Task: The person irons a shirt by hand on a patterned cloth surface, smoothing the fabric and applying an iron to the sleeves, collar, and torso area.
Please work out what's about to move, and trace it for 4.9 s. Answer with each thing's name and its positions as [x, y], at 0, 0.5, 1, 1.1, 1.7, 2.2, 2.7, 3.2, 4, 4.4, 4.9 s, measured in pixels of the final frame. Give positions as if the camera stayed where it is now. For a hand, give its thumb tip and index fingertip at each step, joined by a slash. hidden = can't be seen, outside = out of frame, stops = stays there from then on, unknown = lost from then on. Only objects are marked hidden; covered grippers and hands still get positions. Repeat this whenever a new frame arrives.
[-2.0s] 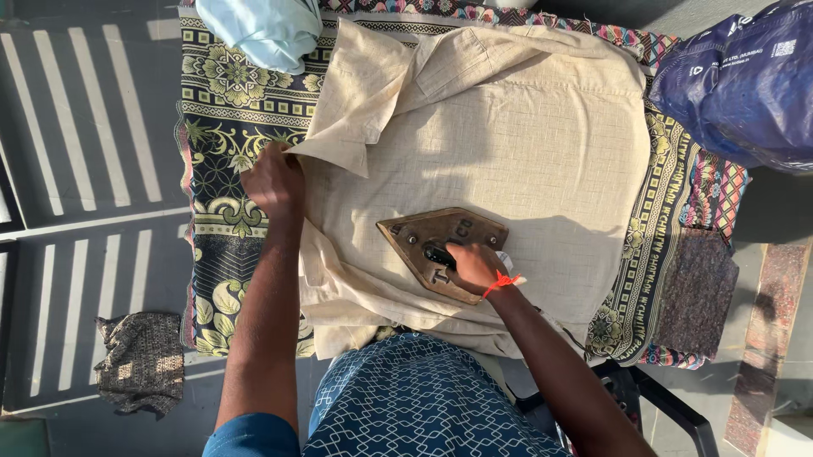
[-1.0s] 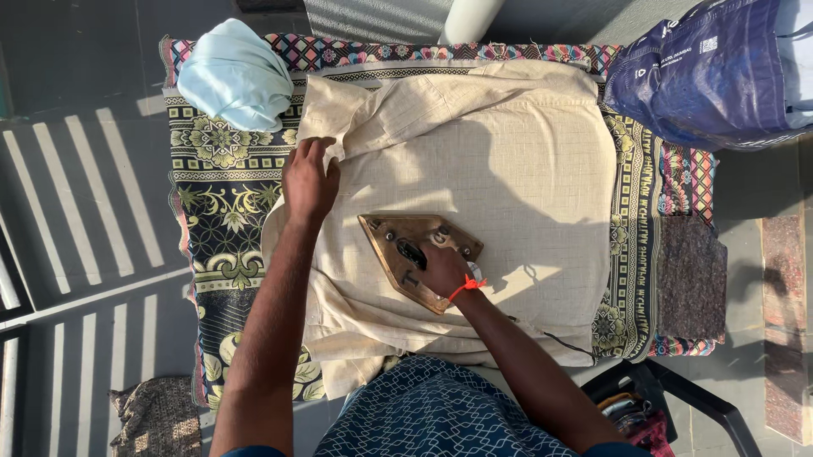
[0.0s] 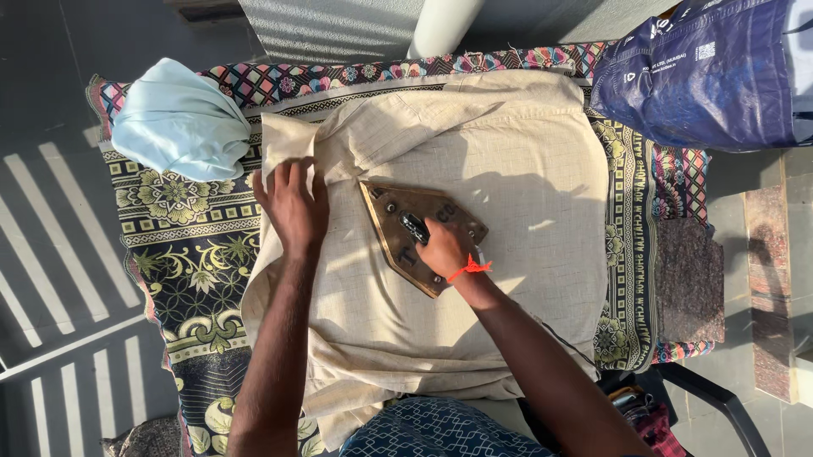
brass iron with black handle: [420, 234] [437, 202] [455, 220] [465, 195] [503, 210] [535, 256] [576, 156] [558, 240] [584, 212] [562, 216] [486, 308]
beige button-up shirt: [432, 241] [446, 264] [436, 263] [442, 250] [444, 245] [435, 235] [444, 239] [442, 232] [441, 239] [443, 246] [427, 244]
left hand: [318, 183]/[315, 168] [368, 315]/[340, 281] [370, 313]/[335, 279] [370, 313]/[335, 279] [366, 309]/[330, 274] [366, 309]/[329, 273] [363, 312]/[325, 276] [362, 305]/[326, 269] [360, 310]/[326, 273] [286, 333]/[264, 326] [290, 367]/[287, 373]
right hand: [417, 239]/[426, 230] [443, 204]/[443, 192] [469, 232]/[464, 216] [476, 204]/[474, 190] [509, 216]/[510, 206] [539, 257]/[548, 250] [589, 151]/[597, 139] [556, 245]/[568, 244] [596, 212]/[608, 207] [574, 222]/[583, 219] [493, 324]/[499, 308]

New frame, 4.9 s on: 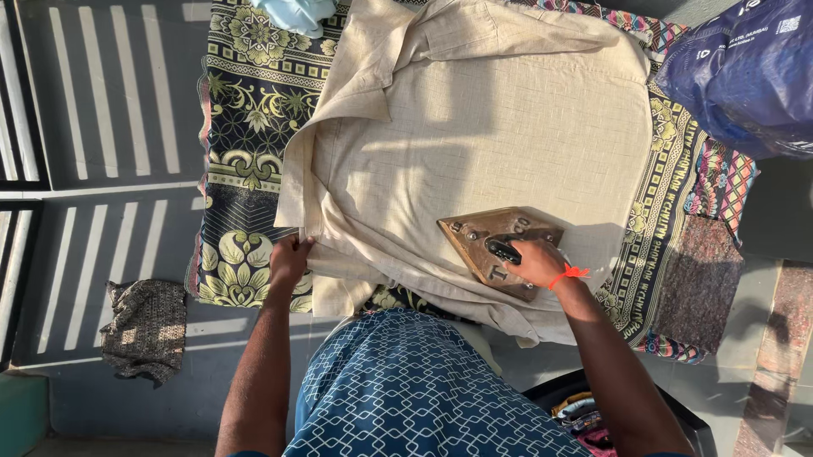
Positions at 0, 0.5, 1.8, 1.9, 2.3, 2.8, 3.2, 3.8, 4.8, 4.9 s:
brass iron with black handle: [502, 248] [401, 223] [419, 178] [410, 149] [402, 131] [409, 209] [412, 164] [432, 172] [578, 269] [595, 289]
left hand: [310, 239]/[304, 246] [303, 243]/[306, 246] [304, 250]/[305, 250] [304, 251]/[305, 251] [276, 236]/[273, 235] [315, 155]/[294, 142] [297, 145]/[280, 143] [283, 231]/[271, 234] [301, 268]/[282, 260] [298, 282]/[278, 273]
right hand: [504, 263]/[513, 252] [394, 245]/[405, 232] [407, 177]/[422, 178] [398, 144]/[415, 148] [391, 125]/[409, 127] [398, 208]/[413, 211] [401, 161]/[414, 164] [424, 169]/[440, 168] [589, 272]/[595, 275] [612, 300]/[625, 301]

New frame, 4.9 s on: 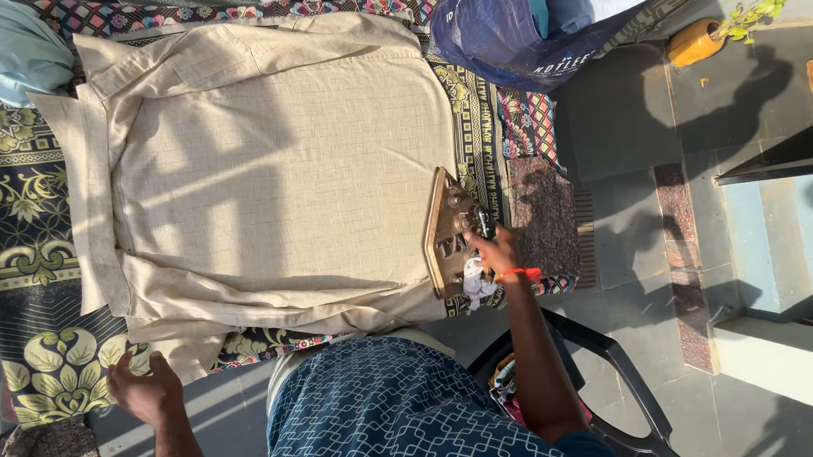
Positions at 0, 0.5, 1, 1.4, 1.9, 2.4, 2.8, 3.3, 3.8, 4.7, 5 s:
brass iron with black handle: [459, 234] [538, 247] [530, 205] stops
beige button-up shirt: [273, 184] [273, 184] [273, 184] [270, 191] [268, 191] [267, 171] [271, 167] [264, 165] [261, 171] [278, 174] [265, 171]
left hand: [158, 355]/[131, 355] [151, 361]/[125, 361] [115, 304]/[95, 305] [123, 286]/[83, 293] [107, 289]/[90, 286] [57, 233]/[23, 227] [107, 273]/[62, 270] [96, 308]/[106, 321] [141, 361]/[137, 372] [88, 279]/[82, 294] [44, 241]/[25, 248]
right hand: [468, 238]/[486, 233] [543, 249]/[551, 253] [423, 251]/[428, 240] [348, 326]/[350, 309] [438, 319]/[441, 305] [442, 146]/[442, 138] [405, 203]/[419, 188] [416, 237]/[429, 240] [418, 242]/[428, 247] [421, 247]/[434, 251] [395, 179]/[402, 168]

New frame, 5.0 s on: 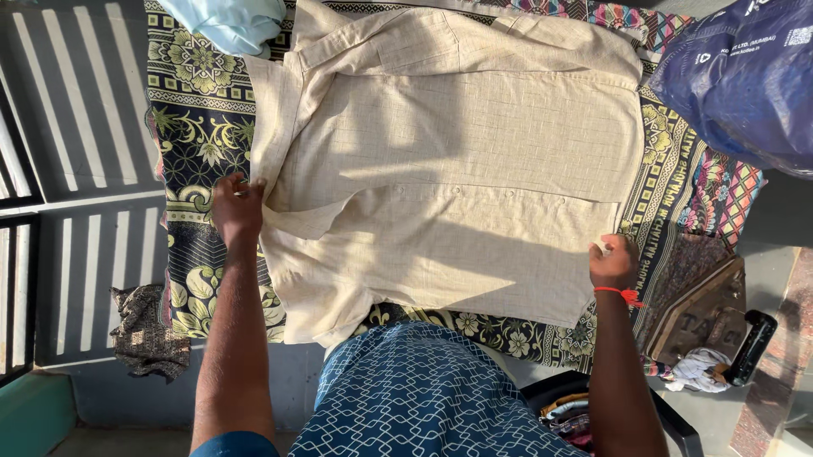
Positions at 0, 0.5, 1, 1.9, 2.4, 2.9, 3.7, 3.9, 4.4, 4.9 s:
beige button-up shirt: [451, 175] [449, 167] [434, 166] [457, 173] [471, 187] [454, 177] [451, 165] [457, 172] [455, 175] [447, 171]
left hand: [262, 183]/[244, 182] [275, 177]/[262, 173] [249, 169]/[241, 170] [322, 226]/[307, 198] [324, 172]/[318, 170] [339, 158]/[323, 137] [279, 239]/[278, 244] [282, 231]/[273, 238] [366, 290]/[355, 265] [374, 298]/[366, 285]
right hand: [584, 242]/[599, 236] [289, 65]/[274, 39] [296, 83]/[287, 64] [463, 165]/[465, 151] [621, 235]/[632, 228] [611, 225]/[633, 219] [578, 307]/[579, 315] [573, 314]/[580, 317] [574, 314]/[581, 318] [573, 314]/[588, 319]

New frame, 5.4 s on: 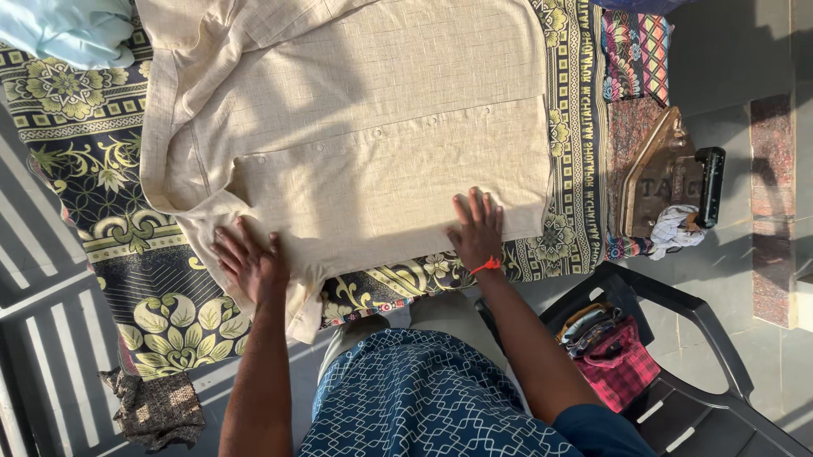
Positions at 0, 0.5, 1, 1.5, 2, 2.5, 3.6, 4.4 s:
brass iron with black handle: [666, 178] [666, 178] [666, 178] [666, 178] [666, 178] [666, 178] [666, 178] [646, 177]
beige button-up shirt: [356, 133] [352, 133] [368, 119] [359, 123] [357, 122] [355, 121] [373, 131] [362, 143]
left hand: [278, 233]/[240, 218] [280, 218]/[244, 214] [264, 211]/[233, 201] [232, 227]/[220, 203] [205, 205]/[173, 188] [192, 242]/[185, 222] [373, 251]/[316, 204] [378, 257]/[313, 210]
right hand: [443, 230]/[456, 198] [417, 193]/[430, 155] [510, 118]/[532, 92] [429, 191]/[446, 157] [429, 191]/[445, 156] [426, 190]/[443, 154] [489, 172]/[506, 136] [644, 176]/[654, 175]

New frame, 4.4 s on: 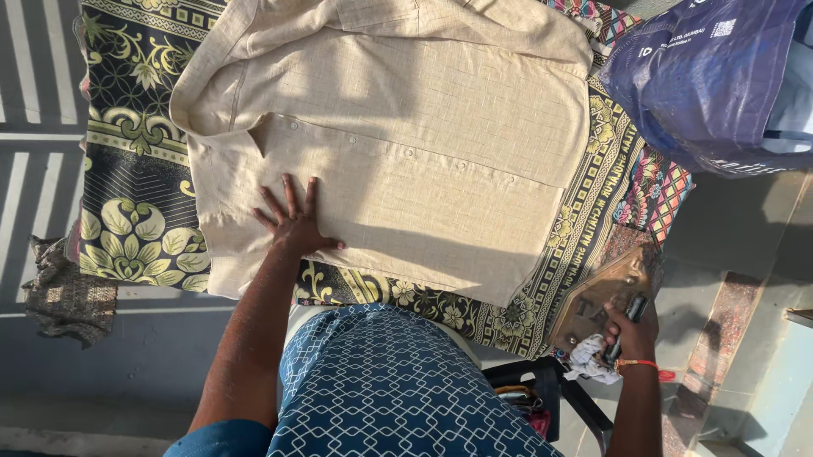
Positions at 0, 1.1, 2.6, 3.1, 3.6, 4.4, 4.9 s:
brass iron with black handle: [607, 308] [365, 212] [432, 186] [442, 238] [478, 208] [553, 203] [500, 255]
beige button-up shirt: [387, 146] [392, 140] [391, 131] [385, 128] [399, 132] [388, 133] [398, 145]
left hand: [344, 250]/[312, 178] [302, 256]/[305, 245] [293, 245]/[304, 245] [293, 227]/[302, 247] [296, 234]/[302, 239] [298, 239]/[301, 242] [308, 233]/[306, 236]
right hand: [606, 307]/[614, 311] [352, 220]/[364, 208] [434, 178]/[449, 184] [448, 233]/[462, 234] [483, 207]/[491, 209] [570, 202]/[577, 205] [509, 242]/[519, 247]

